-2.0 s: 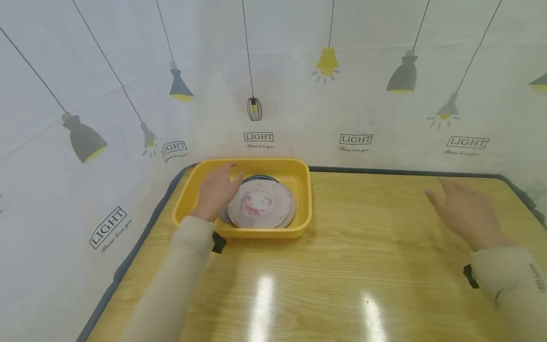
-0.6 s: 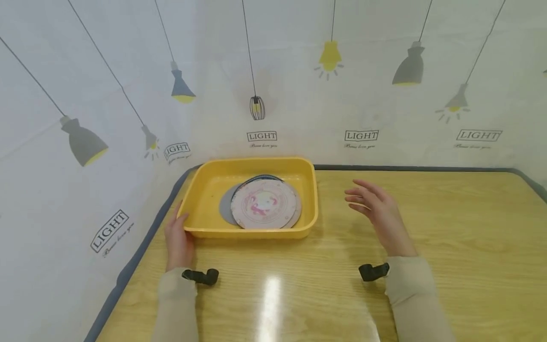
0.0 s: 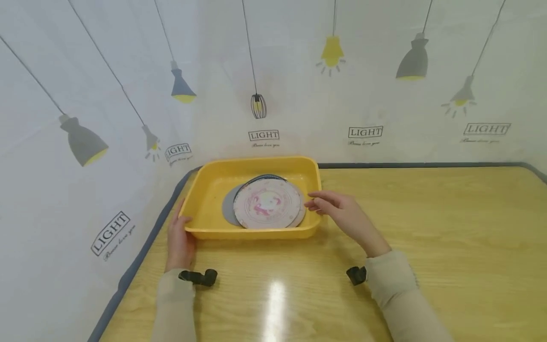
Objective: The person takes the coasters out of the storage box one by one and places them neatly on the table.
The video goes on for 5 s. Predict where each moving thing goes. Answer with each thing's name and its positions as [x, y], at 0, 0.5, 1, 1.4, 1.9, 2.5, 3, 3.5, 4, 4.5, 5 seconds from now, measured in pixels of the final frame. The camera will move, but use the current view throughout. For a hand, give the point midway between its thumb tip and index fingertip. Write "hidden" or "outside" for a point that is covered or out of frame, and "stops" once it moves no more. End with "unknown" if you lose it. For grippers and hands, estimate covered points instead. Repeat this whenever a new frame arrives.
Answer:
right hand: [311, 197] [302, 204] [303, 197] [296, 184] [290, 180] [284, 187] [279, 200] [283, 210] [280, 207] [284, 214] [280, 215]

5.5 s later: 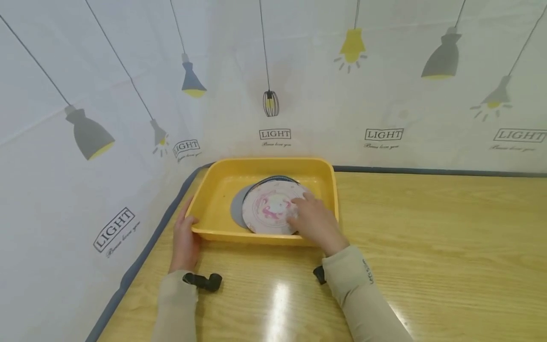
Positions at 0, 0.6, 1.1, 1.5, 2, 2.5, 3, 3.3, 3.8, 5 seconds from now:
pale pink round coaster with ring pattern: [276, 207] [274, 206] [274, 205] [273, 206] [274, 203] [274, 202] [276, 197] [278, 196] [281, 190] [286, 179]
right hand: [290, 208] [291, 199] [296, 196] [297, 199] [297, 199] [294, 196] [297, 191] [298, 190] [304, 186] [316, 179]

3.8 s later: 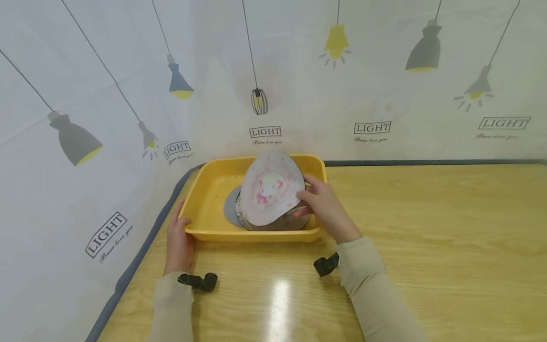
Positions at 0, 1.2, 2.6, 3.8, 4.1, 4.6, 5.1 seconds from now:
pale pink round coaster with ring pattern: [272, 187] [276, 176] [289, 201] [285, 207] [284, 205] [292, 187] [292, 185]
right hand: [295, 183] [307, 175] [296, 181] [295, 183] [299, 182] [308, 176] [311, 174]

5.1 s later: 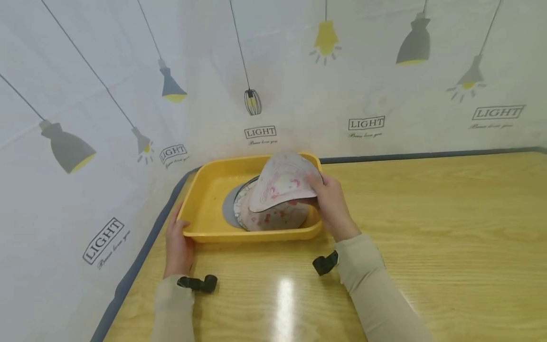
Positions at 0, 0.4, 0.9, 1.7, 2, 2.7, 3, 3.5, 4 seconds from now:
pale pink round coaster with ring pattern: [287, 183] [290, 177] [298, 169] [328, 173] [329, 175] [325, 180] [331, 183] [335, 186] [336, 191]
right hand: [305, 172] [310, 165] [326, 163] [354, 173] [354, 176] [350, 178] [356, 182] [359, 188] [358, 189]

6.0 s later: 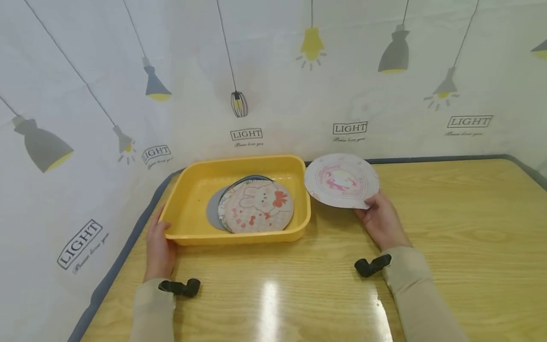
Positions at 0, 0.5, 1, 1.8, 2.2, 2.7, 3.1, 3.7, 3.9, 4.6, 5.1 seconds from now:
pale pink round coaster with ring pattern: [342, 181] [354, 176] [371, 174] [371, 174] [373, 172] [392, 171] [408, 171] [444, 169] [447, 170] [447, 174] [437, 173]
right hand: [361, 188] [372, 187] [386, 188] [386, 189] [391, 189] [409, 188] [421, 189] [450, 190] [456, 189] [456, 190] [449, 187]

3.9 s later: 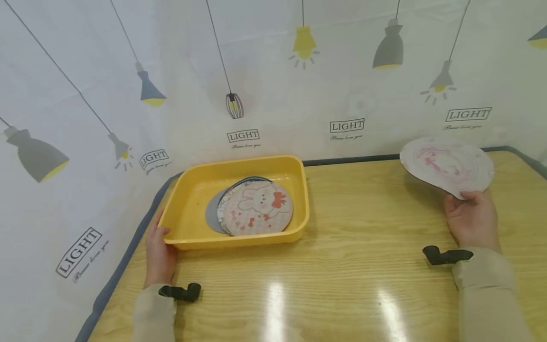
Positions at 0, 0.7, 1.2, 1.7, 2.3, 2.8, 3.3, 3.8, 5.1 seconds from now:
pale pink round coaster with ring pattern: [446, 165] [446, 169] [436, 169] [443, 169] [469, 170] [498, 180] [497, 182] [489, 183] [489, 187]
right hand: [456, 184] [456, 184] [449, 182] [455, 182] [474, 185] [498, 191] [495, 194] [463, 188] [386, 178]

